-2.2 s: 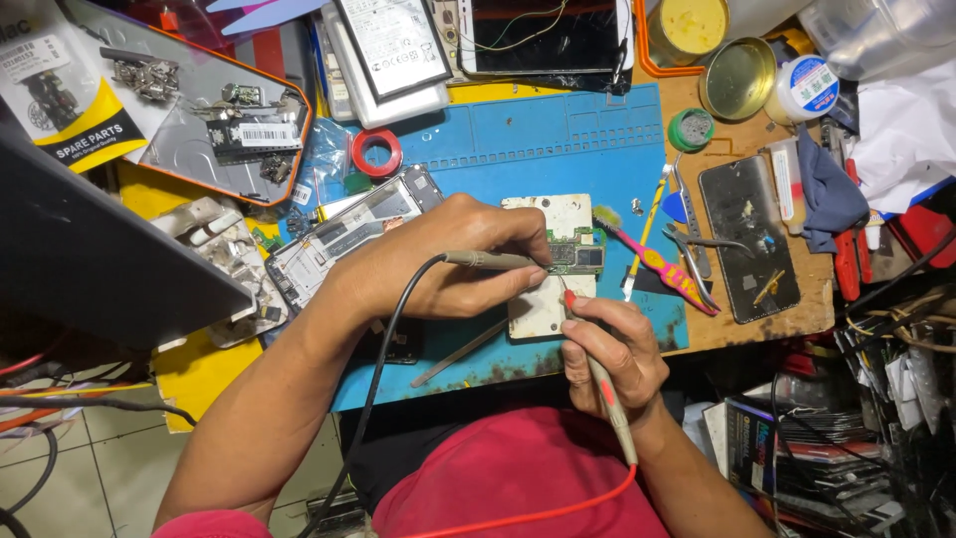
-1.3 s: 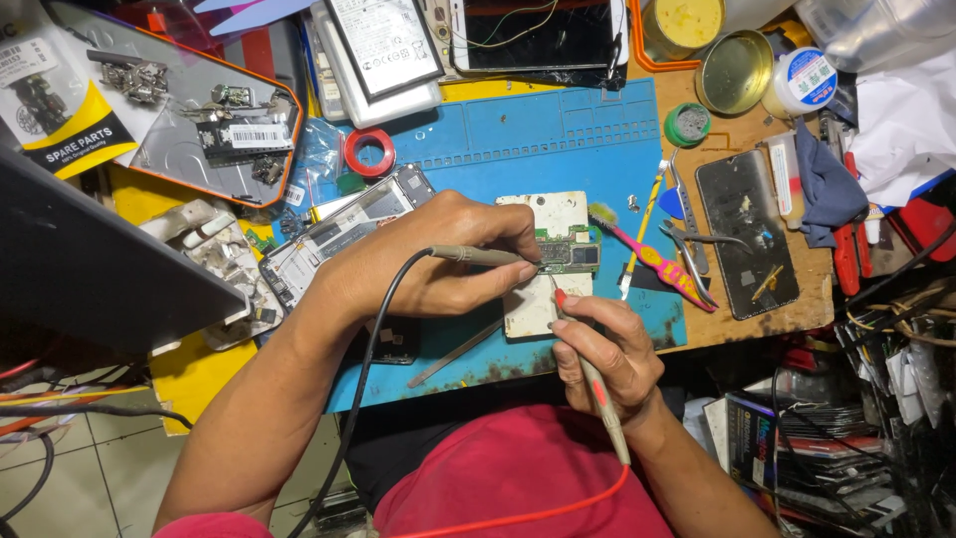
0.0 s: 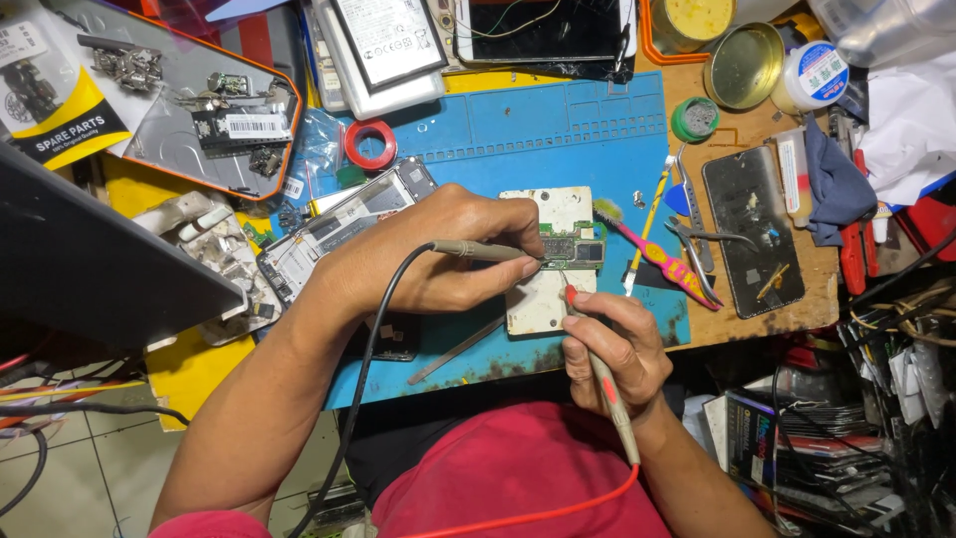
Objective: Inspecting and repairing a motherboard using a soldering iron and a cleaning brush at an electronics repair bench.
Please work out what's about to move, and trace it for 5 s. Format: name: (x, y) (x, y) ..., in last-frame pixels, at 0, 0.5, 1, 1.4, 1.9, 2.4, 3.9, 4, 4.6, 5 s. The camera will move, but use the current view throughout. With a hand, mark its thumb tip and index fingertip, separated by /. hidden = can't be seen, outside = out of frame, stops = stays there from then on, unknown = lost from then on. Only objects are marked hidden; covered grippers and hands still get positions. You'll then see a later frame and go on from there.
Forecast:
grey multimeter probe with black lead: (482, 251) (482, 253) (488, 255) (480, 251) (470, 244) (470, 246) (459, 244) (460, 244) (467, 246) (468, 247)
left hand: (526, 262)/(527, 267) (534, 261)/(535, 266) (533, 266)/(534, 270) (531, 260)/(530, 269) (521, 257)/(522, 262) (523, 260)/(527, 264) (501, 259)/(506, 264) stops

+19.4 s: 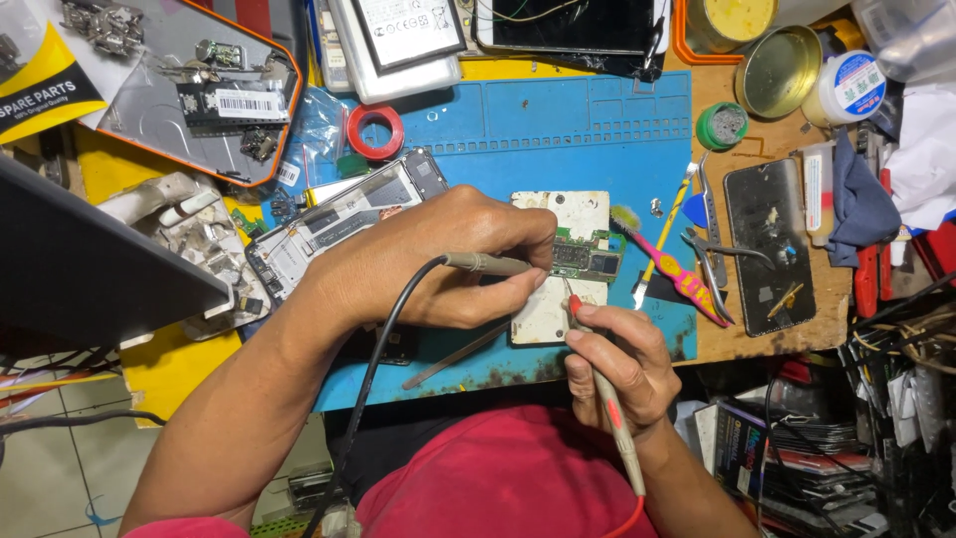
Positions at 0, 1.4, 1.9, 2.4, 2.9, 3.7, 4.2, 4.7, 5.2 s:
grey multimeter probe with black lead: (493, 265) (487, 257) (491, 261) (493, 260) (490, 259) (485, 251) (480, 249) (483, 255) (489, 253)
grey multimeter probe with red lead: (606, 392) (606, 390) (610, 394) (607, 390) (607, 388) (604, 390) (604, 389) (649, 398) (664, 365)
left hand: (520, 278)/(518, 286) (522, 271)/(523, 277) (524, 276)/(523, 278) (523, 274)/(524, 277) (526, 273)/(523, 277) (537, 270)/(527, 278) stops
right hand: (575, 359)/(573, 338) (575, 357)/(575, 334) (577, 361)/(576, 338) (575, 358)/(574, 335) (577, 354)/(575, 333) (576, 357)/(574, 331) (574, 357)/(572, 331) (610, 359)/(611, 334) (614, 328)/(621, 311)

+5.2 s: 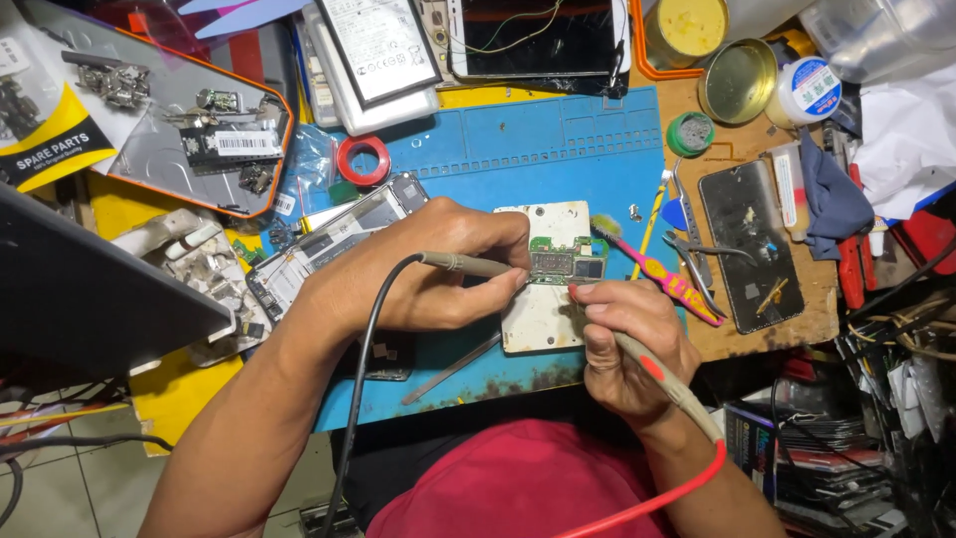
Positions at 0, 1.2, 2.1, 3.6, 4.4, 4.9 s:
grey multimeter probe with red lead: (645, 360) (633, 348) (629, 349) (635, 351) (633, 390) (613, 407)
right hand: (595, 329)/(602, 311) (589, 322)/(594, 307) (583, 322)/(590, 307) (590, 325)/(597, 311) (591, 355)/(600, 335) (581, 365)/(579, 349)

